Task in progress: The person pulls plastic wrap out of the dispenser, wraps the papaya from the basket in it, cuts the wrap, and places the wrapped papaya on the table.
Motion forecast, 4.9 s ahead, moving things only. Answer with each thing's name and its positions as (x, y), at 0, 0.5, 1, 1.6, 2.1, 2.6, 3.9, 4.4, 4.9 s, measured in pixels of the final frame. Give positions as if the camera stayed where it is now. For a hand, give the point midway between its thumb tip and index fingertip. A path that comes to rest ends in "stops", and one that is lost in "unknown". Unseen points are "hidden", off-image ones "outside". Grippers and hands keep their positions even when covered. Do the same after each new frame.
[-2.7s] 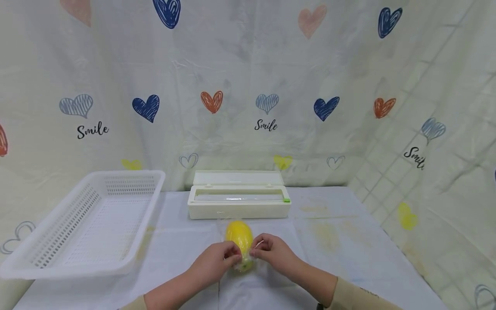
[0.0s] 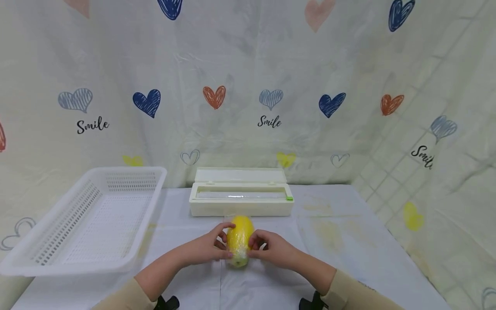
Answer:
left hand: (241, 240) (239, 242) (242, 244) (241, 243) (243, 243) (238, 241) (230, 233) (229, 241) (231, 234)
right hand: (255, 251) (255, 252) (256, 252) (258, 239) (253, 224) (255, 230) (260, 236) stops

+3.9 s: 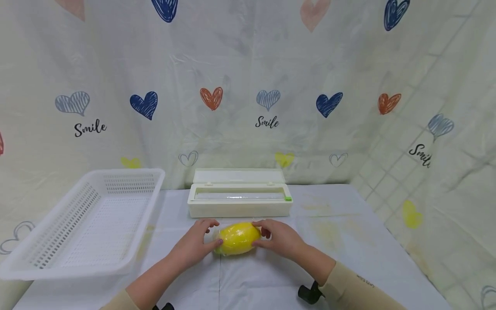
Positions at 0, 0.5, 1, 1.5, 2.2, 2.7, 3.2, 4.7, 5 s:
left hand: (228, 234) (228, 242) (229, 235) (233, 231) (241, 232) (239, 232) (234, 271) (235, 250) (234, 241)
right hand: (259, 237) (258, 236) (259, 237) (257, 236) (252, 241) (251, 242) (262, 258) (254, 252) (253, 246)

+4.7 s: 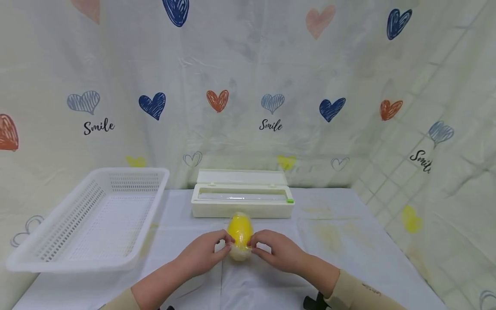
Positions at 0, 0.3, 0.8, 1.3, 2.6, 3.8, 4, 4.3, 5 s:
left hand: (238, 248) (237, 240) (242, 236) (240, 234) (243, 241) (243, 242) (242, 242) (242, 243) (239, 246)
right hand: (257, 252) (256, 245) (256, 242) (257, 236) (251, 241) (249, 243) (249, 244) (249, 245) (262, 234)

